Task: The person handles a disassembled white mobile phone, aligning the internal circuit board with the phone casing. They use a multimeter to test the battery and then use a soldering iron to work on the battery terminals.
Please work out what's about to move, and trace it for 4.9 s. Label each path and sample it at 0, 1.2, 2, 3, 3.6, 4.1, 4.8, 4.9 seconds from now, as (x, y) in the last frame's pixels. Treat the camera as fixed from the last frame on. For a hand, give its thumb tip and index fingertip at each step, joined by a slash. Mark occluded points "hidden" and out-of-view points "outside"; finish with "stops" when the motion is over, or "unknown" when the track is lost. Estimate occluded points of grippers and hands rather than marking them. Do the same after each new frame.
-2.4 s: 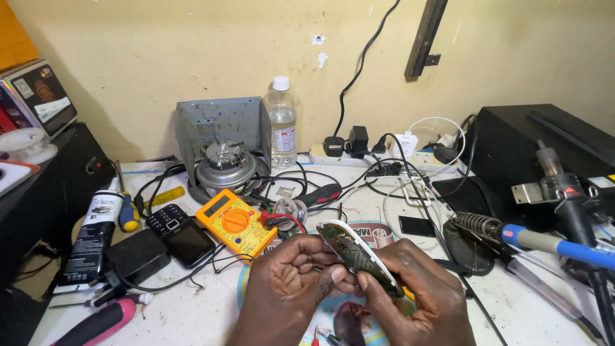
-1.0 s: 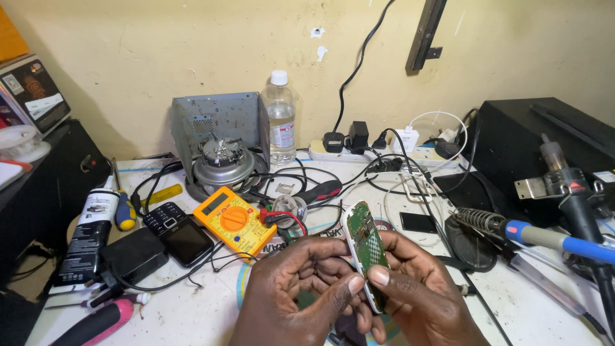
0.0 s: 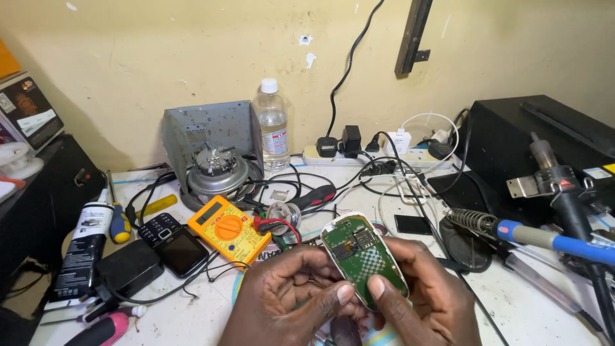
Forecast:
white phone body with green circuit board: (364, 261) (362, 281) (362, 275) (372, 285) (368, 288) (347, 282) (342, 296) (344, 300)
left hand: (352, 291)/(350, 275) (343, 299)/(330, 295) (359, 310)/(353, 286) (344, 302)/(349, 297) (342, 304)/(339, 303) (328, 300)/(312, 300) (338, 293)/(349, 285) (340, 297)/(338, 299)
right hand: (373, 282)/(365, 241) (366, 320)/(365, 269) (376, 293)/(341, 254) (373, 303)/(369, 271) (371, 313)/(373, 263) (351, 306)/(346, 270) (366, 261)/(350, 250) (362, 263)/(355, 257)

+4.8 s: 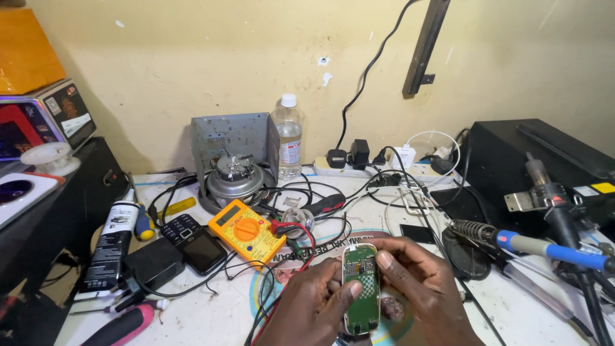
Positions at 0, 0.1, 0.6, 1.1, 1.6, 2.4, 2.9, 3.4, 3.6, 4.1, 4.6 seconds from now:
white phone body with green circuit board: (360, 288) (363, 292) (363, 297) (365, 297) (333, 269) (330, 268) (337, 256) (340, 260) (339, 260) (337, 260) (359, 273)
left hand: (359, 283)/(368, 278) (361, 287)/(358, 290) (362, 290)/(343, 304) (362, 296)/(353, 299) (326, 258)/(326, 271) (337, 265)/(333, 252) (339, 254)/(321, 236) (345, 258)/(341, 247) (342, 258)/(340, 246) (341, 257)/(338, 245) (372, 283)/(369, 255)
right hand: (382, 257)/(366, 248) (378, 259)/(371, 255) (374, 264)/(367, 262) (382, 267)/(358, 257) (411, 235)/(400, 226) (388, 266)/(373, 257) (368, 274)/(358, 264) (372, 273)/(361, 264) (376, 277)/(360, 267) (370, 275)/(357, 265) (370, 258)/(376, 260)

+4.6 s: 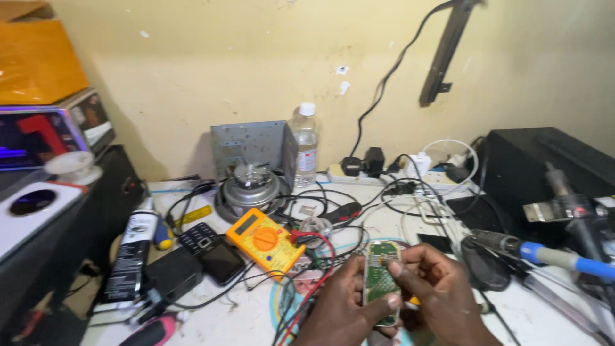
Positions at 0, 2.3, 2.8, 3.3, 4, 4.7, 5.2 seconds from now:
white phone body with green circuit board: (382, 283) hidden hidden hidden (364, 265) (361, 262) (355, 265)
yellow multimeter: (265, 242) (286, 239) (269, 252) stops
right hand: (392, 267)/(398, 269) (327, 265)/(299, 246) (231, 242)/(209, 238) (269, 228)/(217, 206) outside/(459, 345) outside (442, 263)/(422, 245)

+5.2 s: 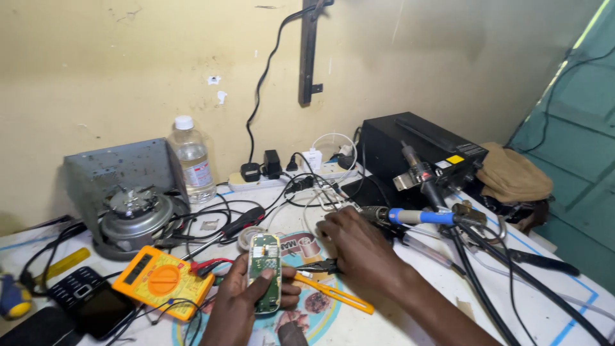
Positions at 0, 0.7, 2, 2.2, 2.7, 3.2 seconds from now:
white phone body with green circuit board: (264, 273) (264, 272) (286, 277) (288, 267) (271, 252) (267, 243)
flat black phone battery: (329, 233) (311, 239) (326, 258) (328, 261) (317, 271) (312, 274)
left hand: (273, 268)/(275, 256) (268, 272)/(274, 253) (265, 273)/(277, 270) (272, 274)/(280, 270) (253, 249)/(259, 252) (254, 238)/(258, 245)
right hand: (342, 248)/(323, 236) (309, 226)/(301, 222) (301, 242)/(297, 255) (306, 235)/(302, 247) (294, 242)/(301, 256) (293, 247)/(292, 258)

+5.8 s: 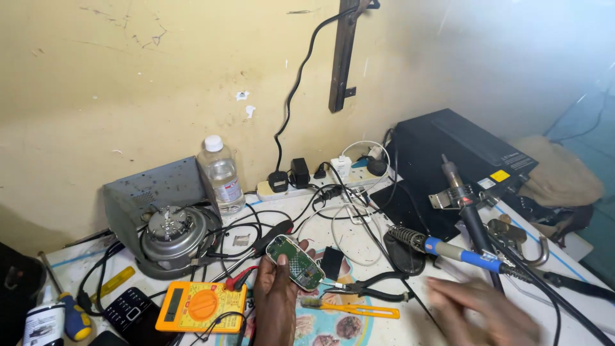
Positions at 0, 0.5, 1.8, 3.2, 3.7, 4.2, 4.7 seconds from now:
white phone body with green circuit board: (295, 262) (287, 269) (308, 275) (319, 281) (319, 288) (338, 274) (321, 267)
white phone back frame: (359, 209) (355, 203) (340, 266) (321, 278) (321, 285) (340, 270) (322, 262)
left hand: (284, 256)/(283, 246) (280, 259)/(285, 250) (293, 266)/(300, 246) (310, 275)/(325, 257) (313, 277)/(331, 266) (312, 271)/(315, 264) (307, 269)/(310, 259)

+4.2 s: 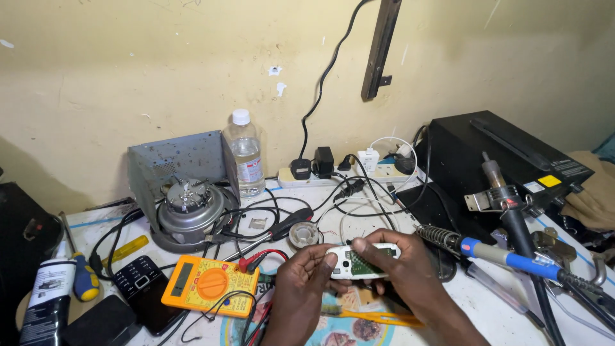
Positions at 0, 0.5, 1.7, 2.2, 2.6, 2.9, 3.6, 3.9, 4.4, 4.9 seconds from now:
white phone body with green circuit board: (363, 260) (345, 250) (314, 248) (301, 259) (306, 263) (307, 264) (301, 260) (305, 255) (312, 251) (316, 258)
white phone back frame: (362, 260) (344, 250) (313, 248) (301, 259) (306, 263) (307, 264) (301, 260) (305, 255) (312, 251) (316, 256)
flat black phone battery: (353, 257) (353, 257) (353, 257) (353, 257) (353, 257) (358, 256) (393, 259) (373, 260) (346, 261) (325, 261)
white charging cable: (342, 223) (342, 223) (361, 261) (356, 251) (354, 248) (336, 236) stops
left hand: (334, 254)/(338, 248) (330, 250)/(333, 242) (293, 235)/(309, 226) (271, 232)/(319, 214) (284, 234)/(330, 221) (287, 234)/(332, 225) (280, 235)/(328, 226) (284, 234)/(328, 222) (294, 232)/(328, 223) (305, 236)/(320, 237)
right hand: (357, 239)/(360, 254) (350, 248)/(345, 237) (365, 246)/(361, 239) (356, 254)/(357, 243) (362, 245)/(369, 237) (367, 256)/(347, 235) (400, 267)/(407, 252) (423, 285)/(423, 267) (451, 294)/(431, 279) (331, 262)/(332, 244)

